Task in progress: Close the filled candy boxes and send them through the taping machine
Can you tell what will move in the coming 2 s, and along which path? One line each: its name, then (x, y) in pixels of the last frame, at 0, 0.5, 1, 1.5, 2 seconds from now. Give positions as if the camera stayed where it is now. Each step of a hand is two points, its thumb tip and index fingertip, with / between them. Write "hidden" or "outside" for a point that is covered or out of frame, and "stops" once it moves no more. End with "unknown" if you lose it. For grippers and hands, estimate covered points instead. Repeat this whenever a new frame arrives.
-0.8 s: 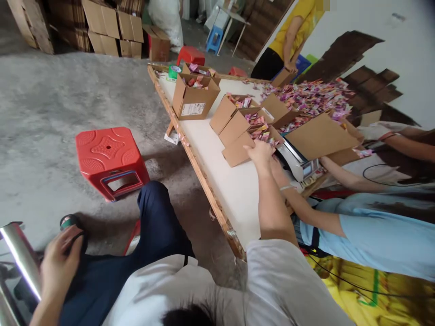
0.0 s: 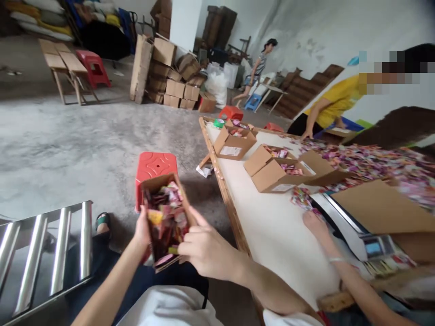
cardboard box of candy: (167, 222) (5, 281) (37, 270) (32, 279) (42, 272)
right hand: (179, 254)/(182, 261) (47, 274)/(53, 277) outside outside (18, 265)/(29, 247)

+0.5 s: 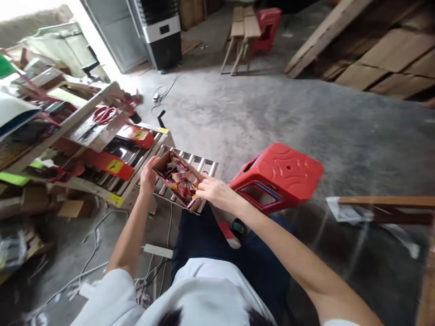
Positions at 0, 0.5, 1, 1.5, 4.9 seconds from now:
cardboard box of candy: (179, 178) (187, 183) (185, 186) (187, 185) hidden
left hand: (151, 162)/(159, 156) (164, 170)/(168, 164) (178, 165)/(176, 166) (182, 171)/(183, 171) (152, 156)/(158, 150)
right hand: (197, 194)/(197, 197) (169, 183)/(168, 172) (180, 175)/(174, 174) (187, 176)/(190, 167) (195, 194)/(192, 195)

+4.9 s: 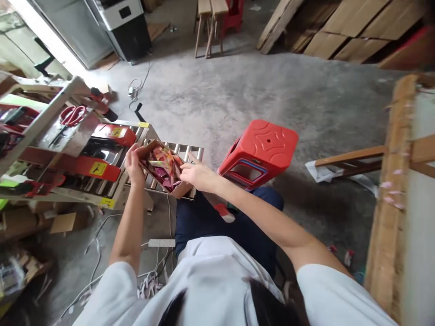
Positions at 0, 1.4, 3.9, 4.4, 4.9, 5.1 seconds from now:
cardboard box of candy: hidden hidden (208, 179) (168, 173) (173, 172) (173, 176)
left hand: (134, 152)/(141, 146) (165, 160)/(161, 147) (187, 163)/(195, 164) (138, 165)/(142, 158) (152, 164)/(157, 164) (155, 159)/(158, 161)
right hand: (184, 181)/(182, 183) (174, 188)/(173, 166) (235, 196)/(230, 205) (185, 178)/(176, 163) (161, 177)/(164, 180) (162, 173)/(160, 175)

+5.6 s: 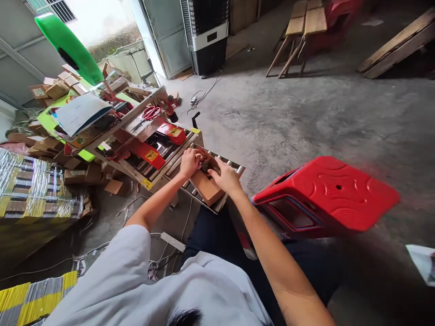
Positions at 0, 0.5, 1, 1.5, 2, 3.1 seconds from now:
left hand: (198, 155)/(199, 155) (208, 166)/(211, 162) (206, 161)/(204, 153) (213, 169)/(213, 171) (199, 165)/(200, 157) (204, 179)/(207, 175)
right hand: (214, 165)/(217, 154) (213, 169)/(216, 155) (212, 170)/(214, 156) (211, 172)/(216, 155) (199, 192)/(206, 172) (209, 182)/(208, 171)

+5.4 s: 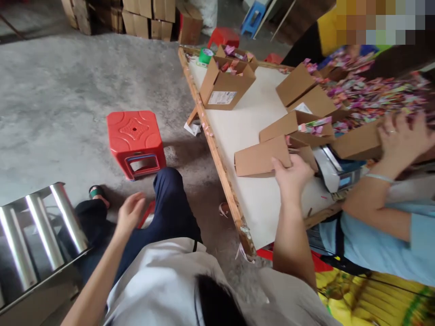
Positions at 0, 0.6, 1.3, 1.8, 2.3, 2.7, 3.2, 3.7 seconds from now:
cardboard box of candy: (271, 157) (102, 219) outside outside outside outside outside outside
left hand: (146, 200)/(144, 196) (71, 218)/(98, 210) outside outside outside (53, 276)/outside outside outside
right hand: (273, 160)/(278, 158) (113, 260)/(112, 271) outside outside outside (22, 306)/(5, 298) (80, 230)/(86, 220) (98, 229)/(105, 222)

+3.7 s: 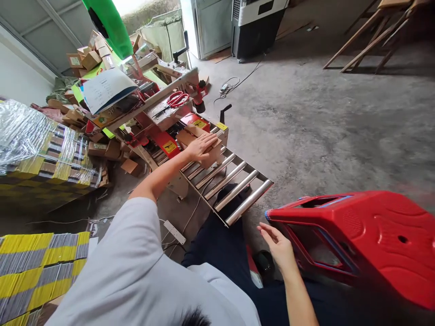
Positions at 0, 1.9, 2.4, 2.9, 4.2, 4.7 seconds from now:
box taping machine with rollers: (175, 131) (186, 132) (181, 137) (182, 127) stops
left hand: (209, 159)/(215, 142) (166, 174)/(165, 175) (168, 177)/(158, 179) (242, 217)/(227, 191) unknown
right hand: (261, 230)/(259, 225) (256, 188)/(263, 192) unknown

